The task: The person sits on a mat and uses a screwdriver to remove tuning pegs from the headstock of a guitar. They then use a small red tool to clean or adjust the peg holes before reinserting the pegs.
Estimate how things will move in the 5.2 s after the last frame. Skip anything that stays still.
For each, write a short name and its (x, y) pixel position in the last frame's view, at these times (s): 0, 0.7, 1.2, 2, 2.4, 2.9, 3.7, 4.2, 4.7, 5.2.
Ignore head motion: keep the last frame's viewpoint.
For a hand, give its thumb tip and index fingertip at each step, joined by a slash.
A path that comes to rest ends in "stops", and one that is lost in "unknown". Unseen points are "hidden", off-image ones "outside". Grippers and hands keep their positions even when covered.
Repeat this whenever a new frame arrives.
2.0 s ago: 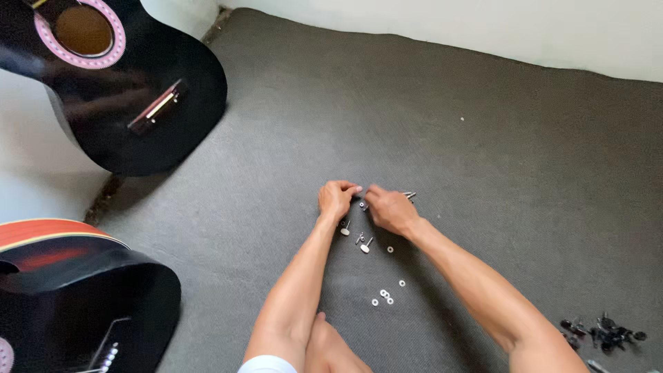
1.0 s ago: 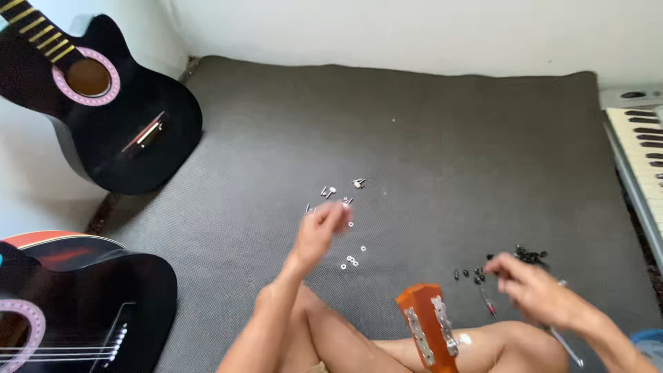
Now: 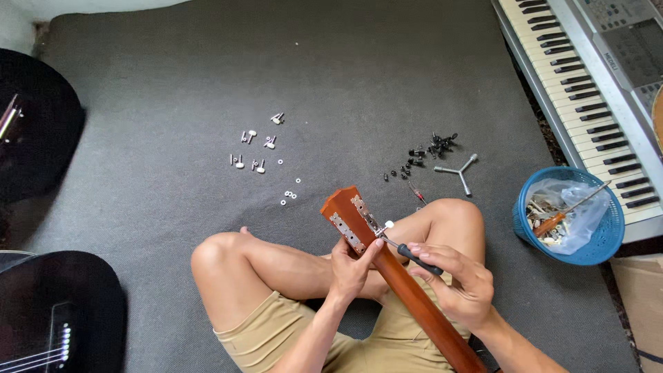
black-handled screwdriver: (412, 255) (402, 251) (394, 248) (397, 246) (401, 249) (399, 248) (400, 247) (399, 248) (398, 249) (398, 255)
orange-brown guitar: (399, 280) (398, 280) (396, 280) (397, 285) (403, 285) (410, 281) (411, 287) (408, 283) (403, 283) (397, 286)
left hand: (379, 241)/(369, 235) (378, 240)/(366, 247) (377, 241)/(365, 251) (376, 241)/(370, 245) (379, 243)/(370, 251) (383, 241)/(380, 245) (384, 240)/(383, 245) (381, 236)/(376, 252) (376, 245)/(370, 244) (375, 245)/(367, 250)
right hand: (412, 273)/(420, 258) (405, 265)/(413, 248) (397, 261)/(413, 257) (408, 257)/(417, 253) (405, 263)/(413, 247) (405, 257)/(393, 247) (399, 247)/(388, 243) (404, 268)/(391, 240) (400, 262)/(407, 247) (397, 277)/(418, 271)

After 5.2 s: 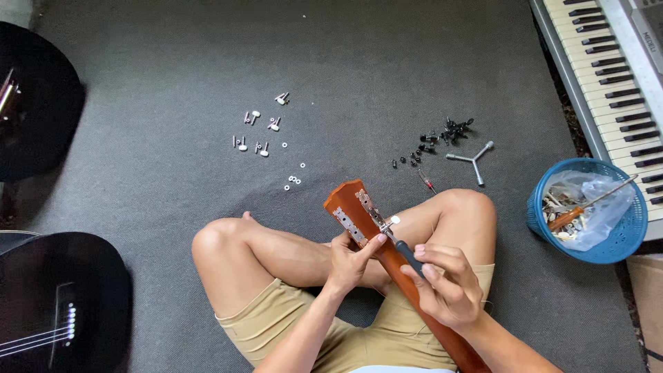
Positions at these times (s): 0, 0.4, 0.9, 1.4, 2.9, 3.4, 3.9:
right hand: (404, 274)/(427, 271) (406, 272)/(421, 268) (413, 269)/(430, 266) (418, 269)/(428, 265) (419, 270)/(430, 264) (409, 276)/(428, 268) (417, 269)/(425, 266)

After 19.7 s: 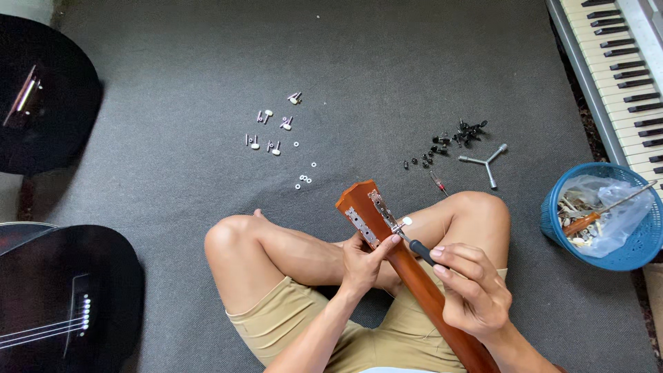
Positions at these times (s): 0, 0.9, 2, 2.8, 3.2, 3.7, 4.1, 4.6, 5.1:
black-handled screwdriver: (418, 248) (439, 255) (434, 253) (416, 268) (463, 256) (472, 256) (473, 252) (469, 252) (409, 261)
tuning peg with white knob: (404, 222) (404, 222) (404, 222) (404, 222) (408, 220) (400, 219) (393, 218) (386, 217) (359, 229)
left hand: (396, 238)/(386, 233) (399, 235)/(390, 230) (370, 214)/(368, 212) (360, 248)/(354, 235) (409, 234)/(411, 223) (402, 229)/(399, 224) (404, 220)/(407, 228) (396, 228)/(400, 235) (359, 236)/(364, 225)
right hand: (447, 268)/(439, 269) (403, 236)/(403, 228) (407, 229)/(406, 231) (388, 252)/(385, 249) (433, 234)/(434, 233) (448, 232)/(444, 228) (446, 230)/(446, 234) (441, 234)/(441, 231) (374, 244)/(370, 240)

